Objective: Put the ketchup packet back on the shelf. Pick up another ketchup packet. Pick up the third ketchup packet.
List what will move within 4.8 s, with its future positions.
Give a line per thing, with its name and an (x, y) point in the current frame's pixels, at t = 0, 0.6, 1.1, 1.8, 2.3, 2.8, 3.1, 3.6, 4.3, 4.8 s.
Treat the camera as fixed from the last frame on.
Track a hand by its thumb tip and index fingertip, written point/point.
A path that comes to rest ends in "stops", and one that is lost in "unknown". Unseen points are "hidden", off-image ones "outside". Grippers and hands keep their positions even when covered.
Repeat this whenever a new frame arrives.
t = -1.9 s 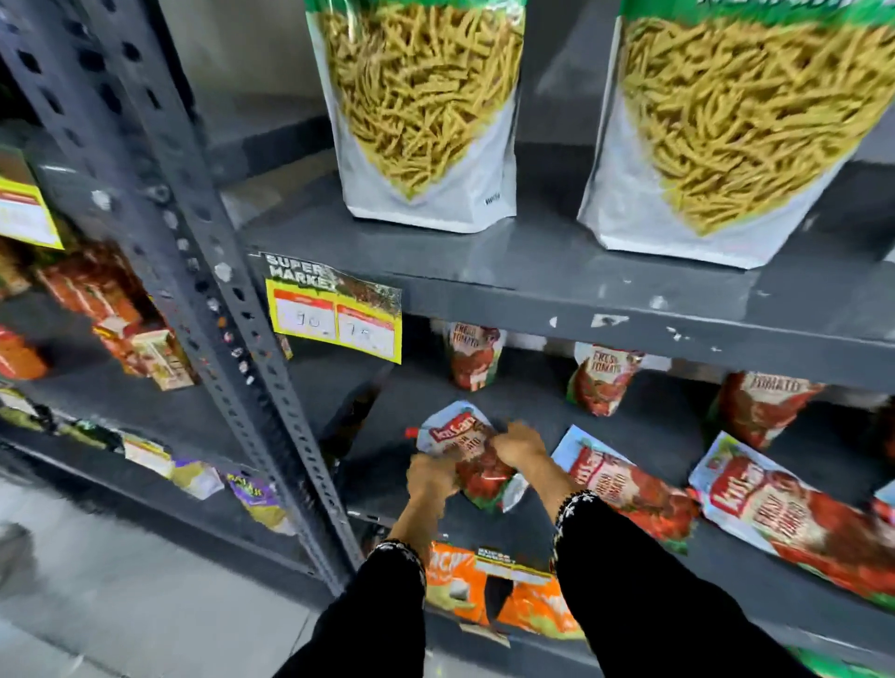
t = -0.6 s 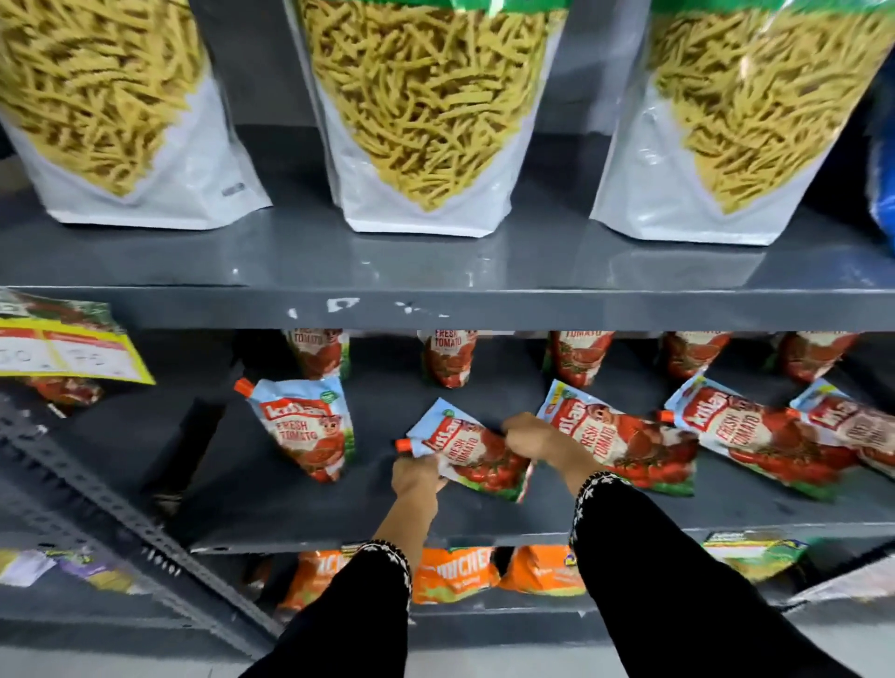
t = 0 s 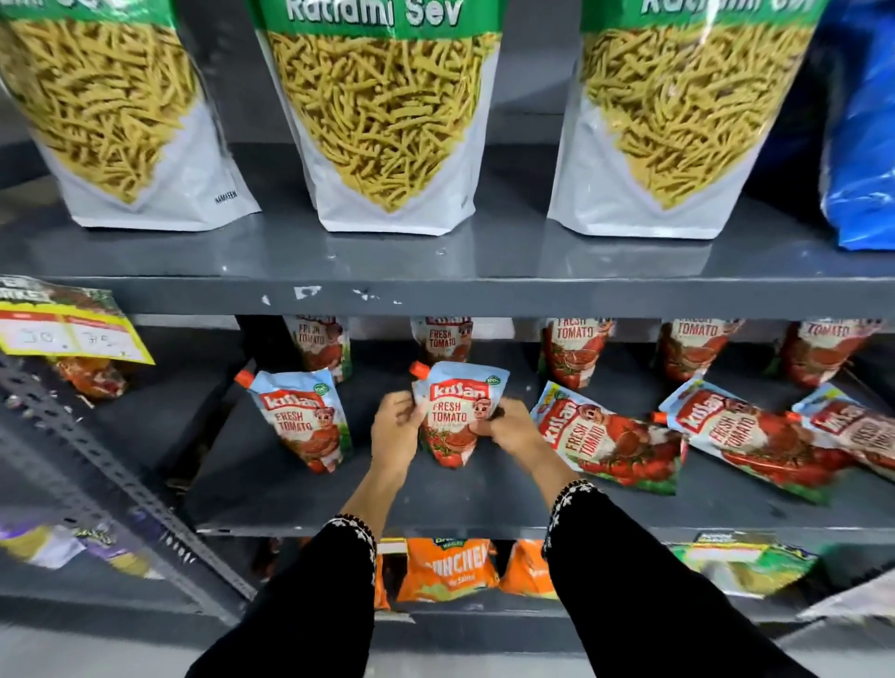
large Kissan ketchup pouch: (610, 442) (597, 439) (611, 431) (631, 404) stops
large Kissan ketchup pouch: (748, 439) (748, 439) (748, 439) (748, 439) (745, 441) (768, 407) (769, 398) (776, 396) stops
large Kissan ketchup pouch: (853, 431) (853, 431) (853, 431) (853, 431) (853, 431) (853, 431) (853, 431) (849, 450) outside outside
left hand: (423, 408)/(418, 402) (569, 436)/(545, 452) (550, 423)/(555, 431) (572, 418)/(579, 442) (709, 430)/(691, 448) (733, 401)/(730, 398) (734, 397)/(709, 404) (878, 455)/(869, 451) outside/(885, 409) outside/(877, 415)
right hand: (473, 437)/(473, 418) (660, 425)/(653, 418) (664, 443)/(669, 438) (725, 440)/(704, 426) (809, 432)/(795, 435) (824, 445)/(811, 430) (827, 426)/(809, 412) outside outside outside

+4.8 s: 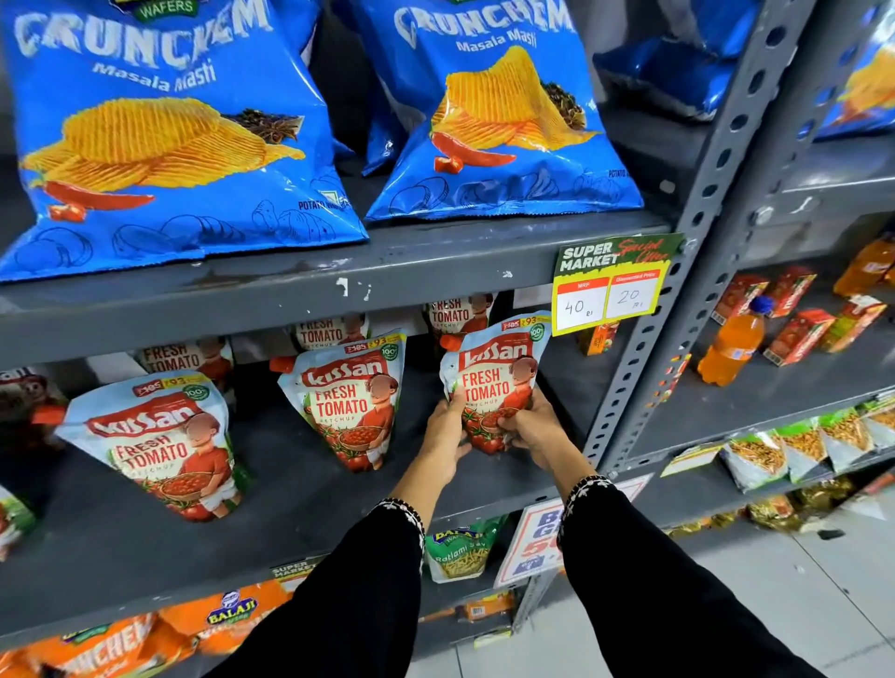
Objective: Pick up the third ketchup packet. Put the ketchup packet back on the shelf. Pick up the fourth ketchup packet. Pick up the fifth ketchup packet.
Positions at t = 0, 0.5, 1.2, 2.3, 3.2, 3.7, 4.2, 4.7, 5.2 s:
large Kissan ketchup pouch: (158, 447) (158, 447) (158, 447) (158, 447) (158, 447) (158, 447) (149, 449) (139, 450) (140, 449)
left hand: (462, 389)/(465, 396) (429, 403)/(432, 420) (278, 404)/(319, 412) (254, 413)/(297, 420) (108, 485)/(166, 500) (67, 452)/(139, 454) (55, 447)/(131, 450) (44, 458)/(106, 458) outside
right hand: (503, 426)/(506, 395) (488, 429)/(505, 409) (400, 388)/(378, 402) (379, 397)/(361, 417) (269, 458)/(281, 469) (200, 442)/(205, 450) (177, 437)/(190, 448) (181, 447)/(169, 458) (83, 510)/(118, 520)

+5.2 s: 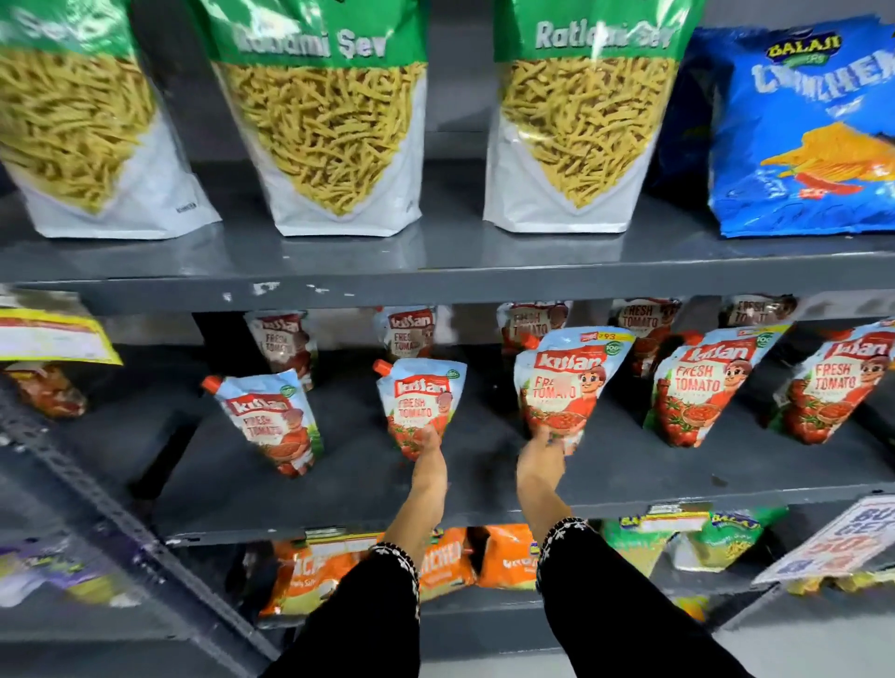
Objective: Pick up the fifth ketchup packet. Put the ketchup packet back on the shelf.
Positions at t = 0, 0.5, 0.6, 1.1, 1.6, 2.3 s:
left hand: (430, 419)/(437, 437) (359, 391)/(385, 408) (362, 390)/(391, 404) (351, 396)/(374, 410) (252, 432)/(292, 450) (185, 414)/(235, 421)
right hand: (544, 425)/(537, 441) (449, 403)/(432, 417) (448, 397)/(428, 412) (441, 405)/(429, 419) (343, 416)/(344, 435) (277, 422)/(264, 432)

